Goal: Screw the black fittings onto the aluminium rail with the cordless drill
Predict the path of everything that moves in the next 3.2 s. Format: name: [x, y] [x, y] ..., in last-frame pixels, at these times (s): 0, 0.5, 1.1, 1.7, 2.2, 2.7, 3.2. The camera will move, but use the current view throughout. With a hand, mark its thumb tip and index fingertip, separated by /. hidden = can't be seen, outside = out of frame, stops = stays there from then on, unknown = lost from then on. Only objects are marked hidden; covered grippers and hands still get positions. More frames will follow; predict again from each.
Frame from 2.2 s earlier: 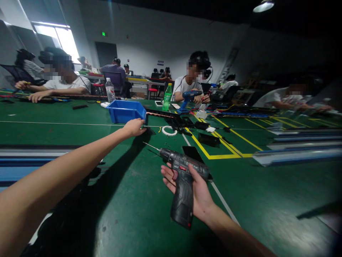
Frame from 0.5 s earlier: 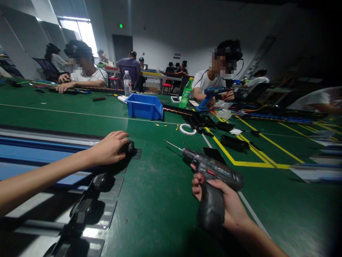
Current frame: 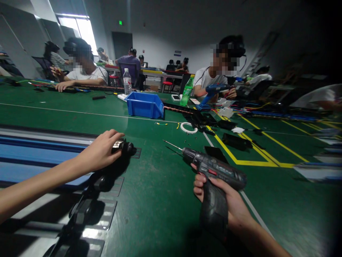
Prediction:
black cordless drill: [215, 181] [214, 181] [212, 181] [212, 181] [207, 176] [172, 142] [171, 140]
left hand: [122, 150]/[126, 137] [123, 147]/[124, 138] [123, 147]/[123, 139] [123, 146]/[119, 140] [124, 144]/[118, 141] [121, 144]/[117, 146] [125, 142]/[119, 146]
right hand: [207, 179]/[197, 165] [207, 180]/[203, 172] [206, 180]/[196, 164] [207, 181]/[197, 166] [201, 175]/[195, 166] [169, 141]/[161, 137] [168, 140]/[161, 139]

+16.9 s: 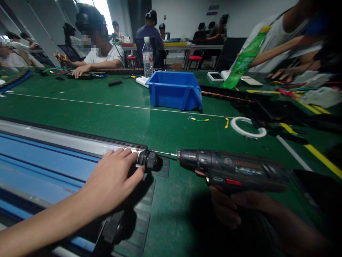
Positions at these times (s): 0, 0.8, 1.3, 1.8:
right hand: [233, 195]/[230, 205] [233, 194]/[223, 199] [234, 196]/[232, 205] [232, 195]/[233, 206]

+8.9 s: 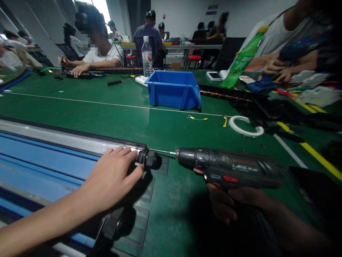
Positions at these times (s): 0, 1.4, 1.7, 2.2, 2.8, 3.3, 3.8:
black cordless drill: [234, 183] [238, 185] [240, 191] stops
right hand: [231, 191]/[218, 190] [240, 196]/[227, 198] [241, 201]/[224, 197] [243, 205]/[224, 196] [242, 204]/[215, 185] [240, 204]/[216, 187] [239, 203]/[227, 201]

